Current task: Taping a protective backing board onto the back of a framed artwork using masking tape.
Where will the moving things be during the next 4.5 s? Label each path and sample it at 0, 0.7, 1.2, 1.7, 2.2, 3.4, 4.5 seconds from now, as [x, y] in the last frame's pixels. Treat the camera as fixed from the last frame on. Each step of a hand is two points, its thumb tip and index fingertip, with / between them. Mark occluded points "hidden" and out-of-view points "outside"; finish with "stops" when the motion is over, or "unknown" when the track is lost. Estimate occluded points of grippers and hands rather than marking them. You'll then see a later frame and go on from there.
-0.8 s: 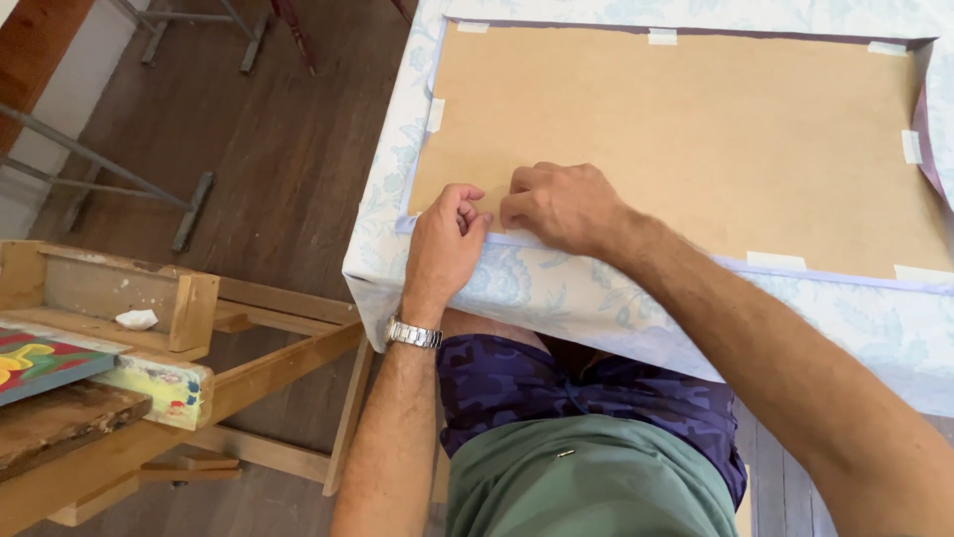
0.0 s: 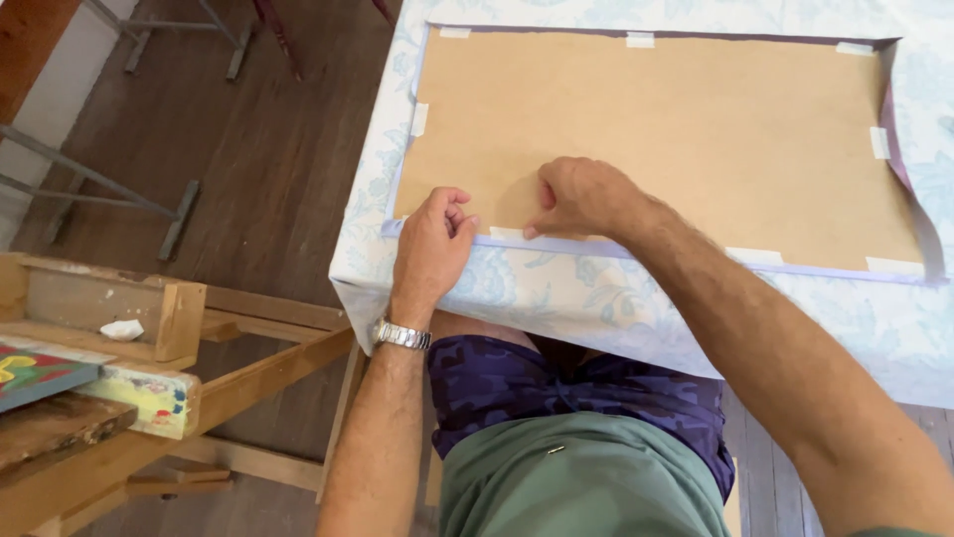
cream masking tape roll: hidden outside [810, 347] [770, 404] [753, 385] [894, 352] outside
short strip of masking tape: hidden hidden hidden hidden [760, 403] [519, 231] [669, 363]
left hand: [474, 224]/[466, 203] [475, 223]/[472, 209] [813, 344]/[797, 291] [821, 391]/[805, 398] [782, 380]/[751, 378] [501, 207]/[496, 214] [612, 238]/[600, 207]
right hand: [540, 232]/[555, 214] outside [801, 395]/[822, 381] [759, 419]/[757, 362] [755, 422]/[735, 413] [856, 390]/[841, 341] [676, 372]/[677, 366]

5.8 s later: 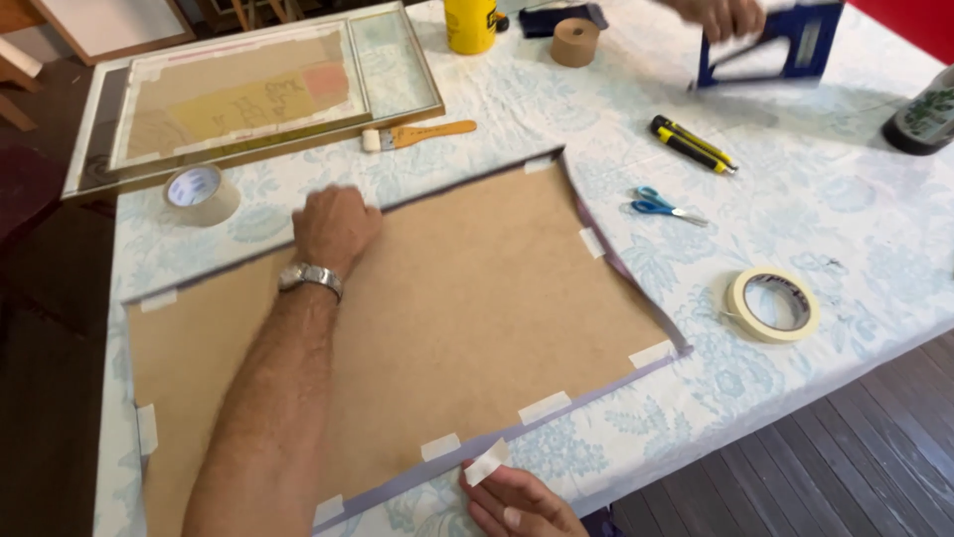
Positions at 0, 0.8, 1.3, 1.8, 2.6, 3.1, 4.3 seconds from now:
brown backing board with purple artwork: [391, 340] [439, 426] outside [352, 507] [498, 170] [373, 340] [414, 382]
short strip of masking tape: [484, 464] outside outside [587, 534] [749, 218] hidden [367, 501]
left hand: [362, 210]/[354, 214] [369, 452]/[313, 331] outside outside unknown
right hand: [506, 519]/[489, 473] outside outside outside [801, 167]/[813, 115] [447, 162]/[478, 136] [365, 494]/[380, 487]

